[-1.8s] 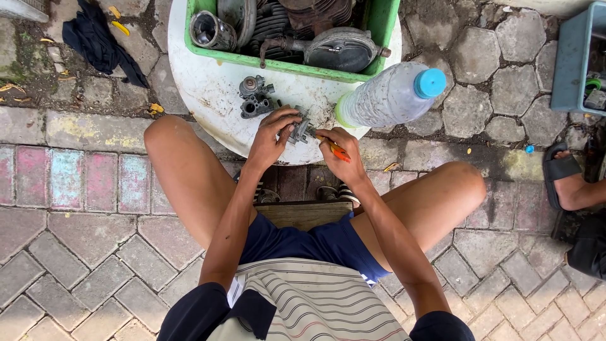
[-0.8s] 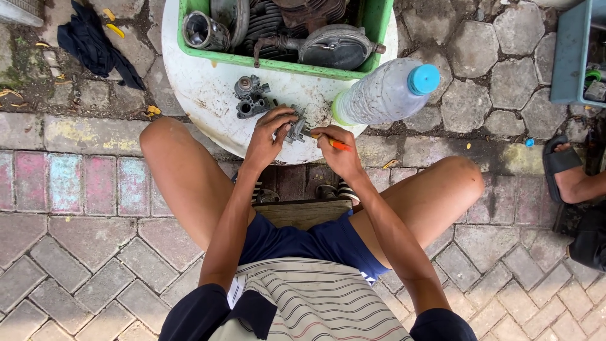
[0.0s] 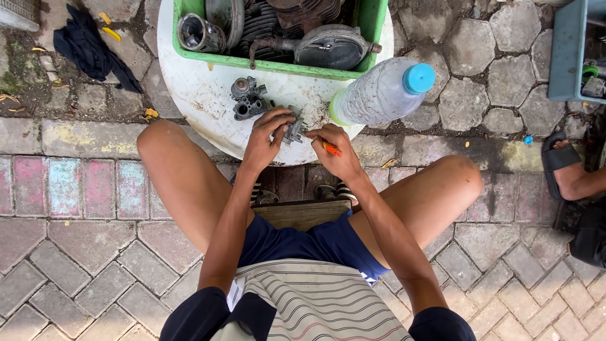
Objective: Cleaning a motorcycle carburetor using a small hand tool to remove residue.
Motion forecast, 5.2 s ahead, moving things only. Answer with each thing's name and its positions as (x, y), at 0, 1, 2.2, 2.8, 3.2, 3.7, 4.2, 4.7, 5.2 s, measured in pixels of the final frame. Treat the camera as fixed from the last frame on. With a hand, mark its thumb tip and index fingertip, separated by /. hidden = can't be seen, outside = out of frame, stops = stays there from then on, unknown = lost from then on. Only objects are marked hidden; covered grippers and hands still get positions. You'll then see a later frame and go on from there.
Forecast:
gray metal carburetor body: (293, 128) (294, 128) (294, 128) (294, 128) (295, 129) (291, 130) (289, 129) (288, 129) (285, 141)
small brush with orange-tipped handle: (325, 144) (332, 143) (332, 139) (330, 142) (332, 139) (331, 140) (330, 139) (329, 135) (337, 139)
left hand: (284, 122)/(295, 117) (285, 122)/(295, 117) (284, 123)/(295, 118) (286, 124)/(296, 119) (286, 125)/(296, 118) (297, 148)/(295, 121) (288, 140)/(292, 117) (283, 136)/(291, 116) (282, 133)/(293, 123)
right hand: (317, 135)/(305, 134) (325, 134)/(311, 132) (325, 132)/(310, 130) (325, 131)/(311, 129) (327, 130)/(312, 131) (326, 126)/(311, 122) (323, 130)/(306, 128) (326, 128)/(312, 125) (332, 130)/(315, 126)

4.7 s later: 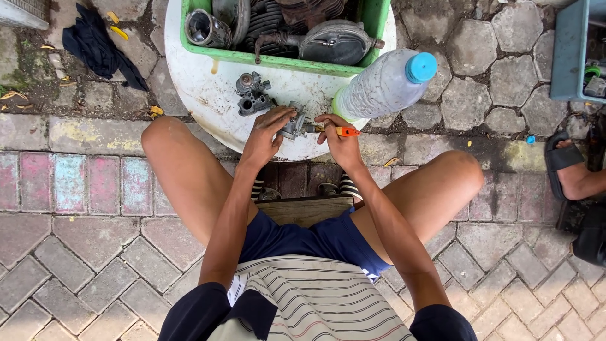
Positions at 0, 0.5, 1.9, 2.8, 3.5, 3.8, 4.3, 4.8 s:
gray metal carburetor body: (293, 124) (290, 136) (288, 132) (286, 135) (289, 136) (291, 137) (284, 127) (283, 124)
small brush with orange-tipped handle: (333, 130) (340, 132) (331, 142) (322, 147) (313, 143) (313, 144) (315, 137) (317, 135)
left hand: (287, 132)/(295, 112) (286, 128)/(298, 118) (284, 126)/(293, 115) (297, 151)/(290, 115) (300, 148)/(295, 122) (302, 148)/(297, 126) (290, 138)/(285, 120) (290, 134)/(283, 117)
right hand: (330, 123)/(316, 120) (336, 124)/(320, 120) (325, 132)/(314, 137) (308, 139)/(302, 137) (296, 131)/(295, 141) (295, 136)/(301, 147) (301, 125)/(290, 131) (301, 123)/(291, 126)

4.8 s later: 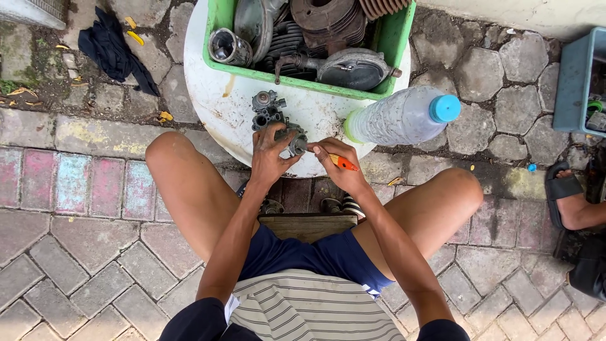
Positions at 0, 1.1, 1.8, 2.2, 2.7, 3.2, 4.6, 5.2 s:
gray metal carburetor body: (294, 141) (305, 147) (302, 145) (301, 146) (301, 145) (300, 147) (308, 152) (301, 145)
small brush with orange-tipped handle: (332, 158) (339, 154) (344, 160) (347, 155) (339, 150) (325, 162) (337, 161) (348, 156)
left hand: (301, 151)/(296, 134) (314, 155)/(307, 134) (311, 155)/(305, 134) (310, 156)/(303, 135) (311, 157)/(303, 132) (310, 156)/(303, 133) (317, 163)/(312, 142) (315, 159)/(303, 137)
right hand: (317, 145)/(307, 147) (334, 141)/(320, 134) (338, 145)/(325, 154) (341, 143)/(328, 149) (332, 136)/(321, 146) (308, 149)/(307, 151) (315, 152)/(321, 169) (338, 140)/(328, 150)

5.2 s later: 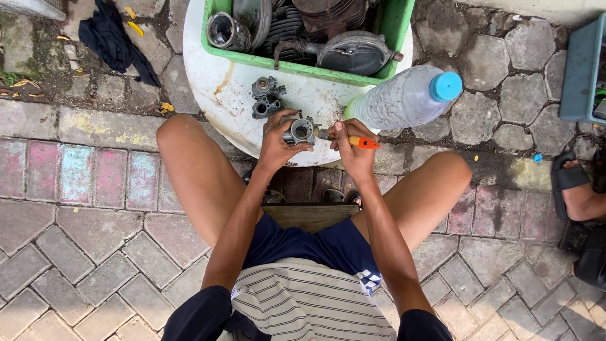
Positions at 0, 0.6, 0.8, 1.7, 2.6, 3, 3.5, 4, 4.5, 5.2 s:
gray metal carburetor body: (301, 132) (297, 118) stops
small brush with orange-tipped handle: (347, 139) (337, 145) (336, 142) (331, 151) (337, 147) (326, 151) (330, 148) (323, 154) (318, 161) (319, 160)
left hand: (315, 145)/(302, 123) (301, 125)/(288, 110) (304, 128)/(292, 112) (296, 123)/(291, 110) (293, 126)/(285, 104) (291, 125)/(283, 103) (292, 124)/(283, 103) (290, 125)/(286, 102) (281, 121)/(284, 105) (278, 123)/(284, 106)
right hand: (338, 123)/(328, 134) (320, 130)/(313, 134) (324, 126)/(315, 130) (324, 134)/(313, 135) (335, 127)/(321, 135) (315, 136)/(309, 143) (319, 133)/(311, 143) (310, 140)/(302, 149) (302, 147)/(297, 149) (301, 147)/(297, 151)

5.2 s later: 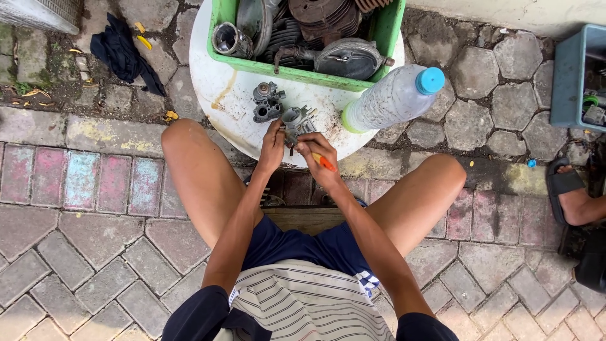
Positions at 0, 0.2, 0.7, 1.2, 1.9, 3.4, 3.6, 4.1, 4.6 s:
small brush with orange-tipped handle: (316, 156) (312, 159) (316, 158) (316, 159) (329, 152) (332, 153) stops
left hand: (277, 125)/(283, 110) (280, 126)/(285, 109) (278, 124)/(284, 106) (279, 123)/(284, 107) (286, 127)/(286, 110) (289, 127)/(286, 110) (289, 127)/(286, 110) (286, 128)/(288, 109) (291, 130)/(288, 119)
right hand: (299, 144)/(295, 148) (298, 145)/(292, 148) (301, 143)/(296, 147) (302, 144)/(298, 147) (317, 137)/(311, 142) (317, 141)/(313, 147) (318, 141)/(317, 143) (328, 139)/(320, 143) (326, 141)/(318, 144)

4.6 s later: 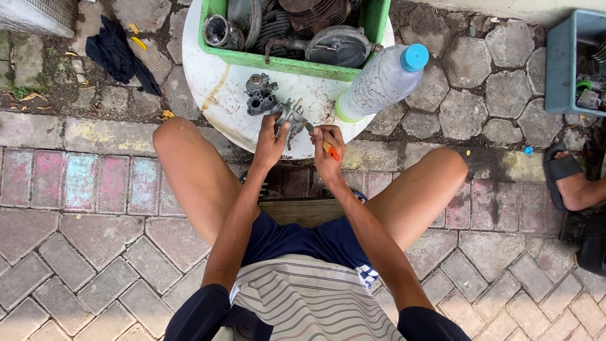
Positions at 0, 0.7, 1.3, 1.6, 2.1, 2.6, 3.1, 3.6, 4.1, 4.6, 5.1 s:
gray metal carburetor body: (290, 117) (289, 120) (291, 118) (292, 118) (292, 132) (290, 131) (293, 132) (293, 131) (295, 122) stops
small brush with orange-tipped handle: (325, 144) (328, 140) (328, 138) (335, 136) (319, 143) (313, 135) (320, 133) (332, 122) (335, 125) (324, 115) (325, 116)
left hand: (284, 121)/(281, 110) (279, 117)/(281, 115) (282, 114)/(281, 115) (288, 116)/(284, 117) (294, 140)/(291, 117) (294, 139)/(290, 119) (301, 141)/(291, 122) (290, 150)/(301, 120) (294, 123)/(290, 104) (292, 117)/(295, 99) (290, 117)/(298, 114)
right hand: (318, 129)/(310, 132) (321, 127)/(311, 137) (321, 124)/(310, 132) (334, 123)/(320, 125) (307, 130)/(303, 137) (297, 124)/(298, 133) (306, 124)/(303, 127) (321, 120)/(315, 112) (325, 122)/(319, 116) (315, 108)/(306, 104) (315, 109)/(307, 106)

